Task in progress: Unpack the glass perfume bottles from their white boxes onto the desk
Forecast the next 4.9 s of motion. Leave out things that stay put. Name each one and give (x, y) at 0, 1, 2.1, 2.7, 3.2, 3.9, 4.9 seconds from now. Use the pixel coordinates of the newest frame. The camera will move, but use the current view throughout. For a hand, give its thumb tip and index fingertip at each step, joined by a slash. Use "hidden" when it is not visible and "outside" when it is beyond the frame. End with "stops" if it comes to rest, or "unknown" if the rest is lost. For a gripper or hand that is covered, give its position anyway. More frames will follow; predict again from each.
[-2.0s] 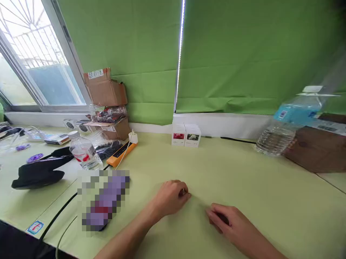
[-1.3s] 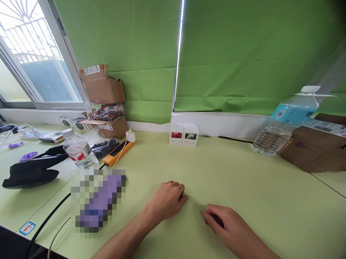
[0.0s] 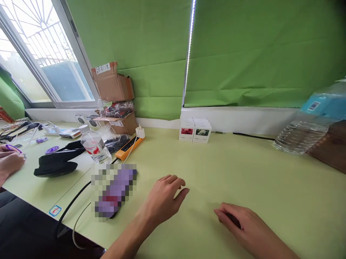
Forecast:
white perfume box with red picture: (187, 133) (187, 133) (187, 133) (187, 133) (187, 133) (187, 133) (199, 170)
left hand: (187, 191)/(187, 191) (195, 178)/(190, 186) (193, 187)/(189, 190) (193, 187)/(190, 191) (192, 186)/(190, 191) (193, 184)/(190, 190) (194, 178)/(186, 159)
right hand: (217, 213)/(227, 228) (220, 211)/(232, 229) (219, 211)/(232, 228) (219, 212)/(231, 229) (222, 213)/(232, 229) (202, 154)/(198, 150) (212, 172)/(202, 164)

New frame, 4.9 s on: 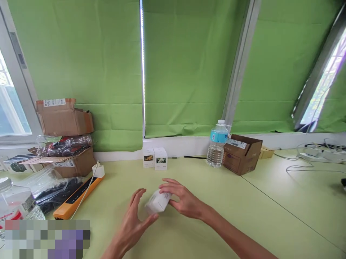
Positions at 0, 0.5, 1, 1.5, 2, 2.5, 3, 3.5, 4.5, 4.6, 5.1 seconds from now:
white perfume box with red picture: (158, 201) (166, 215) (169, 222) (168, 216) (165, 216) (167, 215) (165, 214) (168, 220) (169, 213) (169, 210) (172, 203)
left hand: (154, 213)/(147, 192) (168, 236)/(159, 200) (166, 234)/(163, 202) (165, 226)/(158, 201) (169, 236)/(155, 201) (167, 224)/(156, 203) (167, 226)/(155, 202) (167, 229)/(159, 203) (174, 224)/(163, 198) (173, 223)/(163, 196) (178, 216)/(171, 190)
right hand: (168, 201)/(159, 195) (175, 206)/(168, 194) (182, 222)/(171, 209) (186, 211)/(178, 193) (185, 222)/(172, 212) (185, 223)/(173, 212) (184, 227)/(173, 216) (187, 229)/(177, 222) (185, 221)/(175, 213) (185, 217)/(176, 211) (189, 207)/(186, 214)

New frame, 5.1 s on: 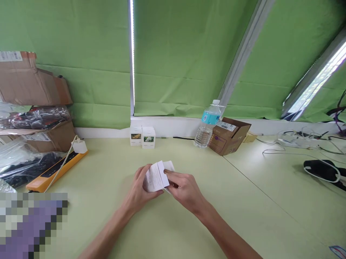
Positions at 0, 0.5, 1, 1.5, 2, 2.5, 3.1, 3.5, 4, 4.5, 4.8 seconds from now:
white perfume box with red picture: (154, 178) (147, 173) (151, 176) (151, 179) (150, 179) (148, 179) (147, 178) (142, 179) (138, 177) (120, 171) (120, 171)
white folded cardboard insert: (163, 175) (153, 167) (158, 173) (163, 177) (161, 177) (160, 176) (160, 173) (161, 171) (161, 168) (158, 170) (152, 176)
gold perfume cap: hidden hidden hidden hidden hidden (164, 176) (167, 173) (172, 167) (177, 164) (172, 165) (169, 168)
left hand: (159, 189)/(155, 167) (152, 184)/(145, 164) (154, 188)/(149, 166) (154, 195)/(152, 169) (152, 194)/(151, 169) (152, 195)/(152, 169) (148, 192)/(149, 169) (143, 192)/(144, 171) (138, 187)/(138, 168) (150, 182)/(145, 164) (153, 190)/(151, 174)
right hand: (170, 181)/(166, 187) (160, 170)/(159, 174) (160, 178)/(158, 179) (161, 184)/(165, 185) (158, 182)/(160, 184) (157, 181)/(161, 182) (158, 179)/(164, 178) (162, 177)/(164, 174) (168, 171)/(169, 168) (169, 166)/(172, 169) (165, 171)/(169, 174)

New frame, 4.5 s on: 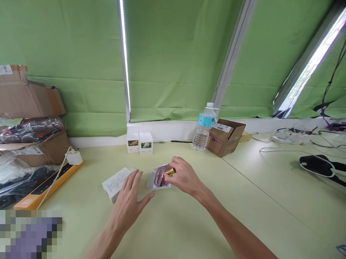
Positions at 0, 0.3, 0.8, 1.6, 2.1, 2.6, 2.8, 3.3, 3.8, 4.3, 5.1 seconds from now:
white folded cardboard insert: (157, 178) (151, 185) (142, 176) (146, 173) stops
glass perfume bottle: (161, 177) (157, 183) (170, 177) (157, 202) (158, 192) (158, 191) (158, 191) (158, 191) (157, 190) (156, 190) (168, 173)
gold perfume cap: (170, 171) (168, 175) (177, 169) (162, 187) (173, 173) (172, 188) stops
small gold spray nozzle: hidden hidden hidden hidden (160, 183) (158, 182) (158, 182) (161, 177) (163, 204) (156, 206) (155, 205)
left hand: (149, 192)/(143, 172) (152, 200)/(150, 183) (145, 188)/(135, 172) (163, 204)/(161, 190) (157, 196)/(157, 189) (156, 195)/(154, 187) (155, 195)/(155, 186) (156, 195)/(156, 188) (154, 195)/(153, 187) (153, 195)/(152, 187) (151, 193)/(149, 184)
right hand: (168, 173)/(171, 176) (164, 178)/(168, 182) (175, 172)/(180, 175) (165, 191)/(168, 193) (168, 178)/(171, 177) (176, 194)/(171, 192) (169, 185)/(167, 178) (162, 178)/(160, 181) (166, 209)/(172, 215) (162, 211)/(163, 216) (171, 176)/(168, 169)

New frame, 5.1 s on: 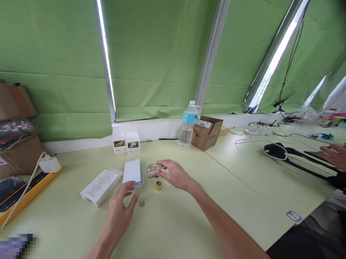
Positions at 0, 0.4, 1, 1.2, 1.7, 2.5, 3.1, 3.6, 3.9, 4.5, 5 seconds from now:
glass perfume bottle: (154, 170) (169, 164) (167, 160) (164, 153) (162, 146) stops
gold perfume cap: (158, 186) (158, 186) (158, 186) (158, 186) (158, 186) (161, 154) (161, 152) stops
small gold spray nozzle: (142, 204) (142, 204) (142, 204) (142, 204) (142, 204) (142, 204) (142, 204) (167, 160) (166, 153) (163, 153) (163, 153)
left hand: (138, 192)/(135, 184) (140, 193)/(139, 191) (139, 194)/(139, 193) (139, 194)/(140, 195) (138, 192)/(140, 194) (138, 192)/(139, 195) (135, 190)/(137, 191) (135, 190)/(137, 193) (135, 190)/(136, 193) (128, 189)/(128, 181) (132, 192)/(134, 187)
right hand: (156, 173)/(154, 167) (171, 165)/(169, 163) (170, 160)/(168, 155) (167, 155)/(166, 150) (164, 145)/(164, 143) (163, 158)/(161, 154) (145, 203)/(144, 193) (165, 161)/(165, 160) (165, 154)/(166, 152) (149, 170)/(147, 171) (141, 181)/(139, 180)

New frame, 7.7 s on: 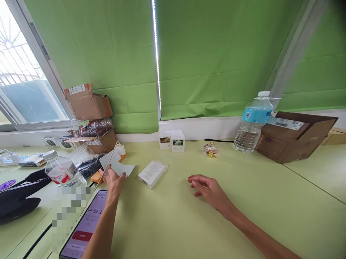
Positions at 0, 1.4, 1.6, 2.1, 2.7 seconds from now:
white perfume box with red picture: (152, 173) (158, 170) (159, 166) (182, 174) (167, 173)
left hand: (124, 171)/(111, 164) (159, 183)/(150, 167) (157, 178)/(149, 163) (181, 188)/(172, 170) (177, 181)/(178, 179)
right hand: (192, 180)/(188, 183) (191, 182)/(188, 186) (191, 183)/(187, 187) (188, 184)/(184, 175) (178, 193)/(183, 167)

